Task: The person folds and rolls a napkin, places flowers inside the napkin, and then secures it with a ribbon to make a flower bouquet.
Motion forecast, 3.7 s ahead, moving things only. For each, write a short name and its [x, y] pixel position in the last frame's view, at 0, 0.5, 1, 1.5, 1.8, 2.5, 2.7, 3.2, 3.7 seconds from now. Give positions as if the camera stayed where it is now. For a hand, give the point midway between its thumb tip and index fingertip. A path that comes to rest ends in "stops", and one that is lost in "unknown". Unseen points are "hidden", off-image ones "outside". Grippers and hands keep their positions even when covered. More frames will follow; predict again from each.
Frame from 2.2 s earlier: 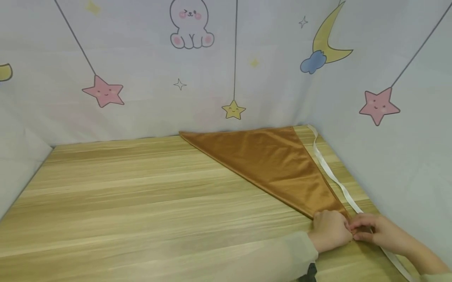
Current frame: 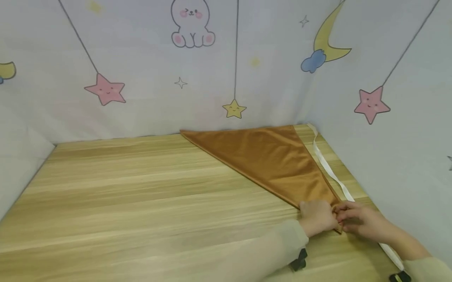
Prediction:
right hand: [333, 224] [331, 221] [331, 219] [326, 219] [327, 217] [323, 215] [323, 215] [325, 220] [323, 215]

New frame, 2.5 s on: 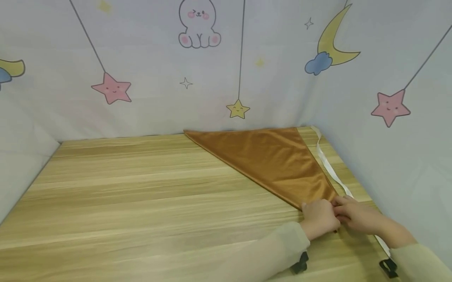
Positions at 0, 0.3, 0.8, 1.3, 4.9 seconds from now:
right hand: [326, 217] [327, 217] [328, 222] [326, 217] [316, 210]

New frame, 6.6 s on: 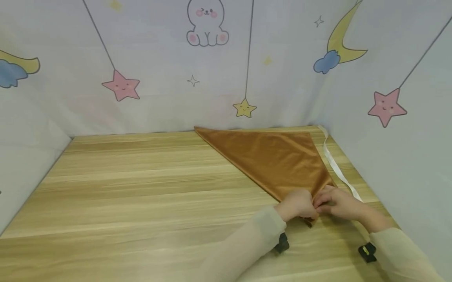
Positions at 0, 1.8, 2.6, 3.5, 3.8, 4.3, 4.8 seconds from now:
brown satin napkin: [285, 161] [283, 163] [281, 163] [279, 165] [279, 165] stops
left hand: [305, 213] [299, 210] [289, 214] [284, 215] [280, 212] [278, 210] [271, 209]
right hand: [309, 210] [302, 207] [295, 204] [291, 203] [291, 202] [288, 201] [287, 200]

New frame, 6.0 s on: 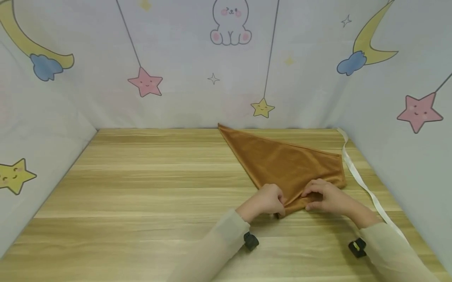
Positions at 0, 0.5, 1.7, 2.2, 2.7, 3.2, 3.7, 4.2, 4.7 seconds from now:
brown satin napkin: [289, 169] [288, 171] [284, 172] stops
left hand: [277, 209] [273, 210] [269, 207] [266, 206] [265, 204] [263, 206] [264, 203] [262, 202] [258, 203]
right hand: [297, 202] [294, 201] [287, 199] [285, 198] [284, 198] [281, 198] [280, 200] [278, 197] [276, 198]

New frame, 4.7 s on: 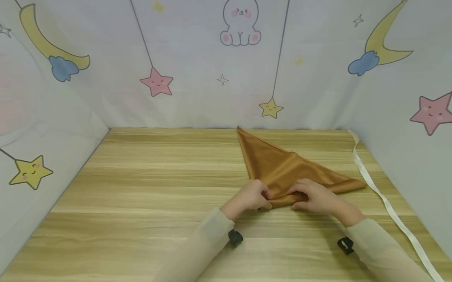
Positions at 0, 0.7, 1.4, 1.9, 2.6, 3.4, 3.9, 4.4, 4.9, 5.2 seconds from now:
brown satin napkin: [290, 175] [290, 176] [287, 176] [285, 176] [283, 174] stops
left hand: [265, 203] [262, 205] [260, 200] [260, 202] [258, 196] [256, 194] stops
right hand: [284, 199] [282, 197] [277, 200] [275, 196] [272, 194] [267, 193] [267, 192] [265, 191] stops

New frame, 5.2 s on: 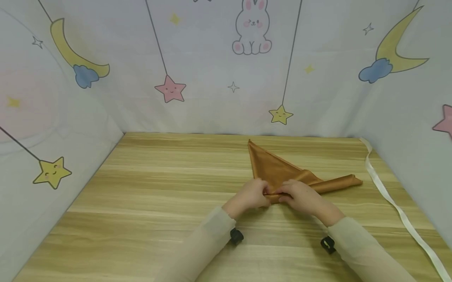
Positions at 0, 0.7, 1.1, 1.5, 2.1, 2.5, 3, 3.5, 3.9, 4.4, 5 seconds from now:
left hand: [264, 199] [262, 197] [262, 198] [258, 200] [258, 193] [258, 198] [255, 198] [257, 198] [255, 198] [258, 199] [259, 195]
right hand: [272, 195] [272, 194] [270, 195] [269, 194] [266, 193] [266, 190] [265, 193] [264, 191] [264, 191] [263, 195] [263, 190]

